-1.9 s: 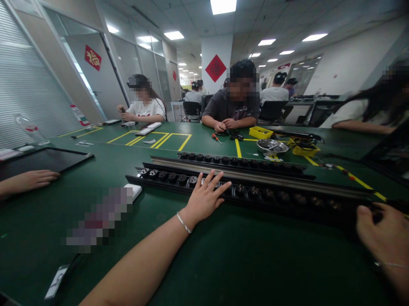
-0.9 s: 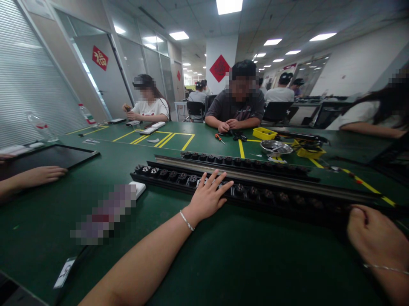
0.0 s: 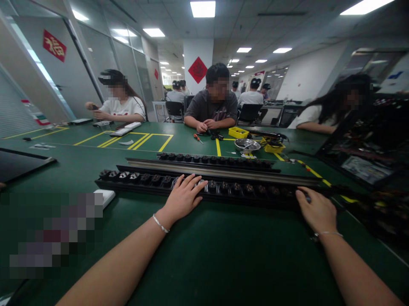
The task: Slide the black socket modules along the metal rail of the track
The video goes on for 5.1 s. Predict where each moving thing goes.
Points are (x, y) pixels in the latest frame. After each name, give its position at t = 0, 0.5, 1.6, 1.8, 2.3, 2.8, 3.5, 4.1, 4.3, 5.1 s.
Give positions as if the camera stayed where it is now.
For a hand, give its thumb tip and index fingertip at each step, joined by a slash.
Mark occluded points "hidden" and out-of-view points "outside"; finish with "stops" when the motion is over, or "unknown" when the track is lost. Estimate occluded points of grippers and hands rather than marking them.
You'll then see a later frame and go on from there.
black socket module: (307, 196) (311, 195) (319, 197) (321, 197) (324, 198) (327, 203) (333, 203) (342, 204) (345, 205) (368, 214)
left hand: (201, 196)/(208, 182) (201, 196)/(208, 183) (200, 196)/(206, 183) (199, 195)/(206, 183) (200, 196)/(206, 183) (212, 200)/(216, 187) (245, 216)/(254, 200) stops

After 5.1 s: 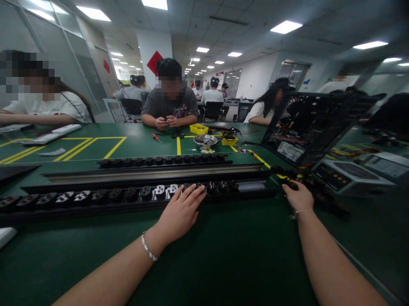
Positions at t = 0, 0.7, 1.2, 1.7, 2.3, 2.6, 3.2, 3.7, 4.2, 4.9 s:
black socket module: (292, 185) (282, 179) hidden hidden hidden hidden hidden hidden hidden hidden
black socket module: (233, 185) (233, 185) (233, 185) (236, 184) (236, 184) (238, 184) (240, 184) (242, 184) (244, 184) (249, 183)
right hand: (281, 184)/(286, 182) (277, 181)/(281, 175) (244, 180)/(246, 174) (232, 185)/(234, 178) (233, 186)/(234, 178) (235, 186)/(235, 178) (235, 185)/(237, 179) (239, 185)/(240, 178) (241, 184)/(241, 177) (244, 185)/(247, 180)

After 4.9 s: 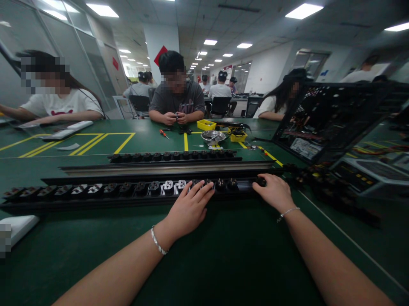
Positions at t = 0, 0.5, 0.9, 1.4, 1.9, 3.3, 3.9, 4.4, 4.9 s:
black socket module: (261, 181) (265, 180) (267, 180) (269, 180) (272, 180) (280, 179) (284, 179) (287, 179) (288, 178)
right hand: (254, 183)/(258, 177) (259, 182)/(261, 176) (261, 182)/(262, 175) (264, 182)/(264, 174) (267, 181)/(265, 173) (276, 181)/(276, 174) (279, 181)/(279, 174) (281, 181)/(282, 174) (282, 181)/(284, 174)

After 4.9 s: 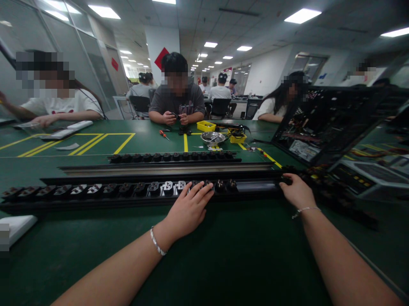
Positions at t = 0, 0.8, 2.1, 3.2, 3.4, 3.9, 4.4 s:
black socket module: (287, 180) (309, 190) hidden hidden hidden hidden hidden
black socket module: (232, 184) (232, 184) (234, 186) (237, 184) (237, 185) (239, 183) (241, 184)
right hand: (281, 182)/(283, 176) (303, 192)/(302, 191) (228, 185)/(228, 179) (233, 184)/(234, 180) (233, 184)/(234, 179) (235, 184)/(237, 177) (237, 184)/(238, 177)

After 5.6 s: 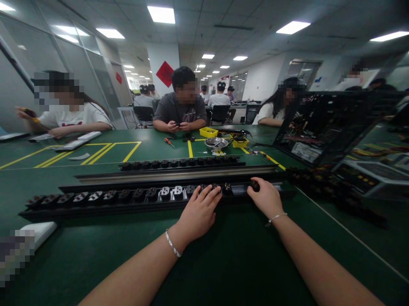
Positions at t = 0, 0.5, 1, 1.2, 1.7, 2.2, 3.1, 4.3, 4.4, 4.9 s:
black socket module: (255, 185) (256, 186) (260, 185) (261, 185) (263, 185) (264, 185) (268, 185) (271, 184) stops
right hand: (250, 186)/(251, 180) (252, 186)/(252, 179) (256, 186)/(256, 179) (256, 186)/(257, 179) (257, 186)/(260, 181) (259, 186)/(262, 181) (262, 186)/(264, 181) (265, 185)/(267, 179) stops

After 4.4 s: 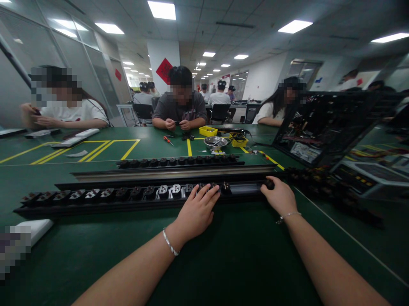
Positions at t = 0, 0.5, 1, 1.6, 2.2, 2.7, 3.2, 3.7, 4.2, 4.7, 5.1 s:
black socket module: (270, 184) (272, 183) (273, 184) (275, 184) (277, 183) (279, 184) (281, 184) (283, 184) (284, 183) stops
right hand: (264, 185)/(266, 178) (265, 185)/(267, 178) (267, 185)/(269, 177) (269, 185)/(271, 177) (271, 184)/(274, 178) (273, 185)/(275, 178) (274, 184)/(278, 179) (275, 184)/(279, 179) (277, 184)/(281, 179) stops

